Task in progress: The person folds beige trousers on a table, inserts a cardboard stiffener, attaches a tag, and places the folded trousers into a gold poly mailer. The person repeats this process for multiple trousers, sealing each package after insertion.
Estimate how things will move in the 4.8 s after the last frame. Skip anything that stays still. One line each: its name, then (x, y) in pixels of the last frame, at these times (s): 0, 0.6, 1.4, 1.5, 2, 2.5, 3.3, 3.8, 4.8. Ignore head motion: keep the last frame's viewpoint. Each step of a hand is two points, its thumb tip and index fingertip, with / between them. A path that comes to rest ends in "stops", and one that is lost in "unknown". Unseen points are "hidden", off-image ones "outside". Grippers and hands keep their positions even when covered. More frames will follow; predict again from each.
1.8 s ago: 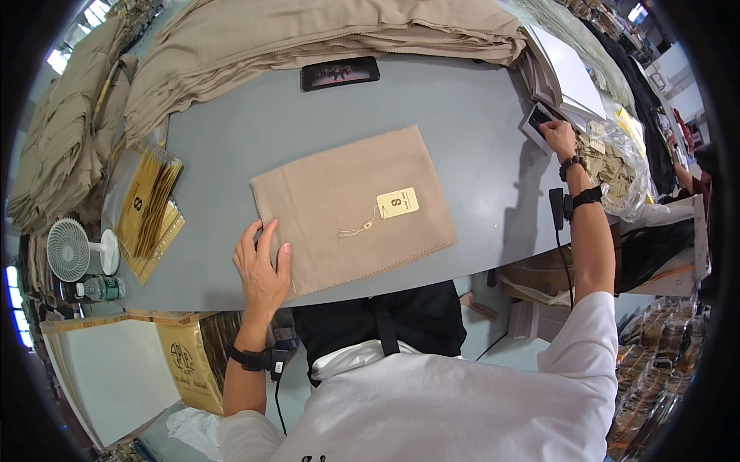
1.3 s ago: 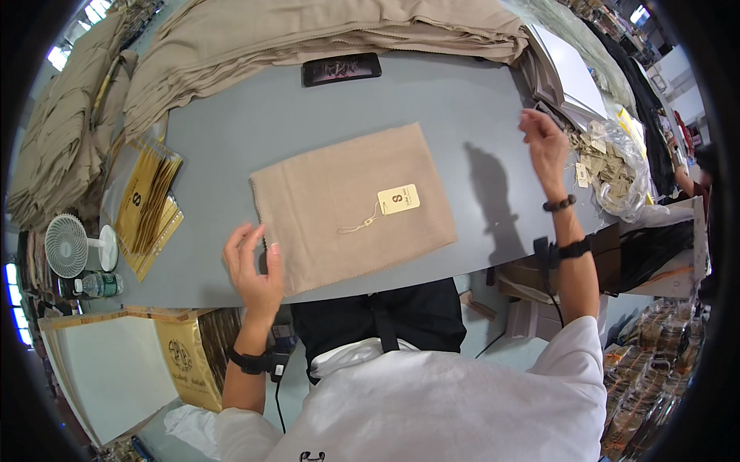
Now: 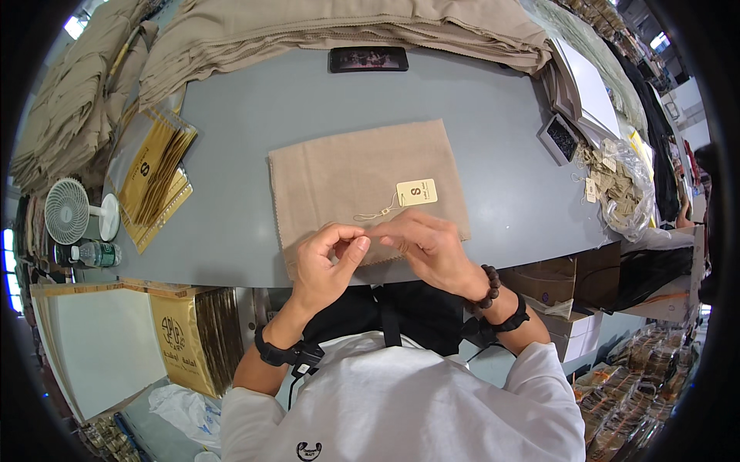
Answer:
cream hang tag with string: (416, 192) (416, 192) (416, 192) (416, 192) (417, 191) (400, 204) (371, 225) (373, 224) (365, 228)
small black safety pin: (368, 234) (361, 247) (357, 257) (358, 257) (338, 221) (338, 227) (304, 265) stops
left hand: (365, 242)/(362, 241) (356, 250)/(356, 248) (352, 257)/(352, 254) (352, 259)/(352, 256) (330, 227)/(329, 225) (327, 234)/(327, 228) (276, 258)/(273, 252) (290, 269)/(289, 263) (292, 267)/(298, 266)
right hand: (383, 242)/(376, 230) (372, 257)/(372, 249) (361, 259)/(364, 252) (362, 261)/(364, 256) (373, 217)/(379, 214) (356, 227)/(356, 215) (326, 263)/(317, 258) (324, 257)/(316, 254) (309, 269)/(297, 258)

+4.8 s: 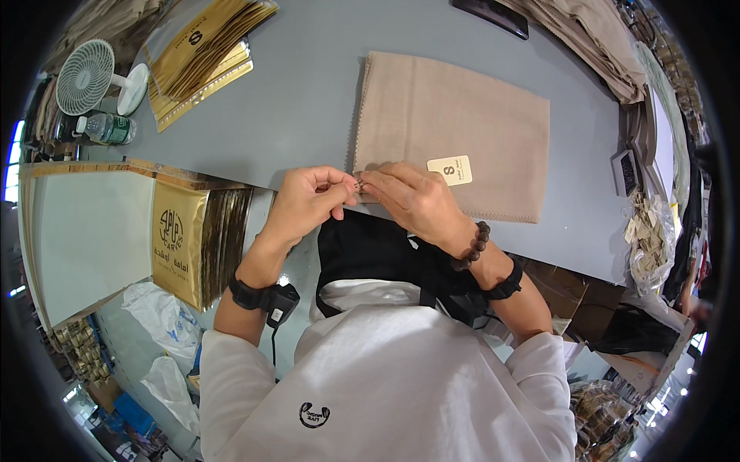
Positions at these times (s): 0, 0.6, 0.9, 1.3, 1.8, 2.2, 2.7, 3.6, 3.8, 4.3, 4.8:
folded beige garment: (452, 137) (452, 137) (452, 137) (452, 137) (452, 137) (452, 137) (503, 147) (465, 200) (465, 196) (460, 180) (469, 176)
cream hang tag with string: (450, 171) (448, 172) (515, 171) (515, 171) (515, 171) (515, 171) (515, 171) (440, 200) (441, 191) (439, 190) (427, 173)
gold poly mailer with clear window: hidden hidden (192, 37) (195, 42) (259, 20) (318, 43) (341, 31) (380, 47) (378, 46) (362, 42) (349, 66)
left hand: (350, 186)/(354, 187) (345, 190)/(348, 192) (223, 92)/(219, 88) (170, 80)/(167, 80) (278, 96)/(275, 93) (328, 127)/(325, 122) (367, 98)/(362, 85) (379, 133)/(373, 124) (367, 139)/(361, 135) (355, 125)/(347, 127) (384, 128)/(380, 113)
right hand: (372, 194)/(365, 178) (375, 197)/(362, 185) (379, 196)/(368, 188) (437, 177)/(438, 166) (393, 165)/(390, 143) (359, 139)/(362, 119) (476, 85)/(487, 66) (402, 135)/(411, 108) (394, 130)/(406, 114) (374, 155)/(379, 135) (372, 133)/(373, 89)

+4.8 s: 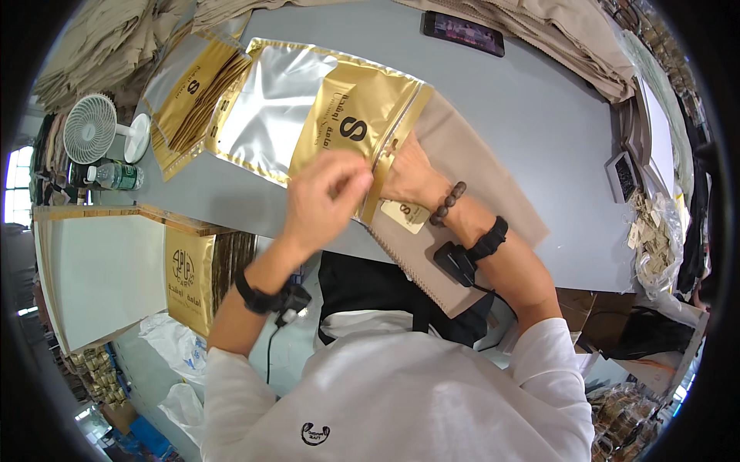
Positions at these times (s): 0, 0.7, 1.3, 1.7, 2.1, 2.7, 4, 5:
folded beige garment: (453, 208) (450, 211) (459, 225) (470, 217) (450, 224) (457, 229) (429, 272) (423, 236)
cream hang tag with string: (405, 214) (406, 259) (426, 246) (456, 245) (438, 257) (425, 227) (390, 261) (391, 210)
gold poly mailer with clear window: (318, 121) (293, 198) (326, 126) (312, 102) (345, 104) (351, 101) (330, 155) (351, 109)
left hand: (362, 173)/(357, 159) (345, 140)/(330, 118) (374, 196)/(366, 156) (352, 145)/(349, 140) (381, 163)/(375, 153) (366, 176)/(364, 166) (415, 136)/(409, 128) (358, 212)/(367, 190)
right hand: (355, 176)/(350, 134) (348, 229)/(334, 206) (455, 164)/(477, 136) (461, 151)/(473, 128) (420, 163)/(425, 149) (389, 163)/(400, 160) (352, 237)/(343, 218) (389, 166)/(390, 132)

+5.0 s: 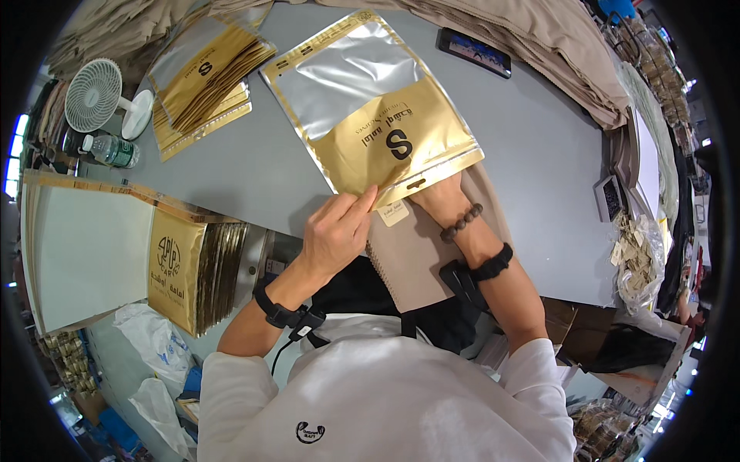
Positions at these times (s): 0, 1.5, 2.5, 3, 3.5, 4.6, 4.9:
folded beige garment: (421, 240) (422, 226) (397, 160) (383, 176) (368, 217) (326, 216) (229, 246)
cream hang tag with string: (393, 213) hidden (367, 120) (362, 131) (366, 155) (286, 202) (208, 253)
gold poly mailer with clear window: (370, 110) (384, 117) (396, 173) (376, 191) (359, 231) (336, 222) (240, 241)
left hand: (361, 211)/(374, 190) (357, 245)/(358, 233) (373, 278)/(373, 267) (389, 294)/(394, 291) (336, 271)/(343, 273) (334, 281)/(340, 271) (245, 270)/(252, 269)
right hand: (392, 171)/(397, 137) (453, 270)/(436, 247) (403, 296)/(404, 287) (412, 276)/(413, 294) (389, 304)/(399, 324) (467, 226)/(480, 205) (460, 233)/(460, 217)

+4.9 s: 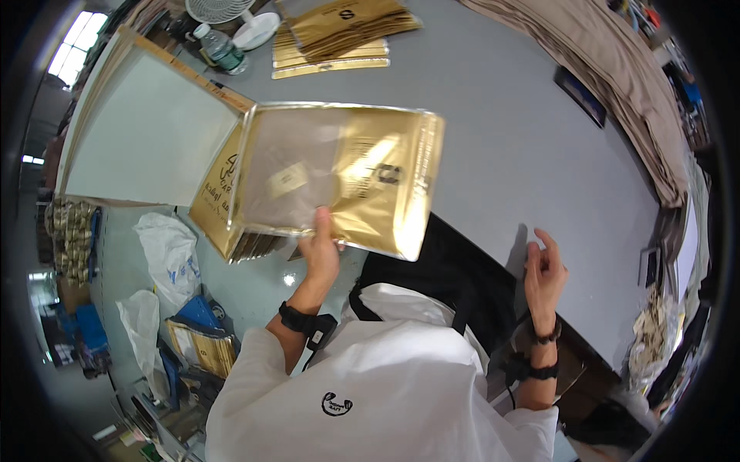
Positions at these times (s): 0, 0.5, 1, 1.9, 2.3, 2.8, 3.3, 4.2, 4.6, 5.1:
folded beige garment: (324, 176) (227, 184) (238, 177) stops
cream hang tag with string: (288, 179) (220, 210) hidden hidden hidden hidden hidden hidden hidden hidden
gold poly mailer with clear window: (336, 176) (234, 182) (248, 162) stops
large beige garment: hidden hidden (574, 24) (612, 46) (622, 56) (631, 57) (644, 72) (656, 101) (657, 93) (670, 103)
left hand: (320, 209)/(325, 212) (245, 202)/(260, 208) (330, 76)/(341, 97) (606, 73)/(598, 70) (603, 52)/(591, 49) (619, 51)/(615, 66) (598, 29)/(595, 42) (660, 117)/(654, 130) (659, 122)/(652, 132) (669, 146)/(659, 143)
right hand: (532, 244)/(536, 230) (531, 237)/(528, 227) (621, 100)/(623, 96) (638, 84)/(635, 88) (625, 84)/(627, 85) (656, 120)/(656, 104) (707, 190)/(710, 188) (642, 188)/(650, 176) (650, 158)/(664, 146) (658, 185)/(678, 162)

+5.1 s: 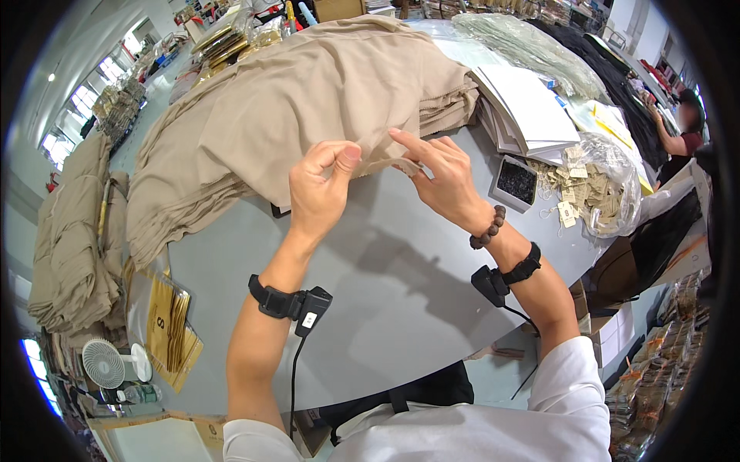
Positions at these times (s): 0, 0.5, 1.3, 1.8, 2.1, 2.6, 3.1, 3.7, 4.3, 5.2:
large beige garment: (318, 106) (320, 113) (250, 126) (240, 190) (265, 177) (303, 174) (258, 380) (200, 408) (339, 308) (340, 328)
left hand: (361, 148)/(358, 155) (392, 171)/(382, 162) (175, 159)/(179, 158) (131, 249)/(133, 248) (230, 215)/(229, 203) (221, 249)/(220, 230) unknown
right hand: (414, 166)/(390, 133) (412, 171)/(395, 158) (625, 146)/(616, 149) (586, 119)/(583, 113) (345, 216)/(298, 187) (481, 80)/(465, 47) unknown

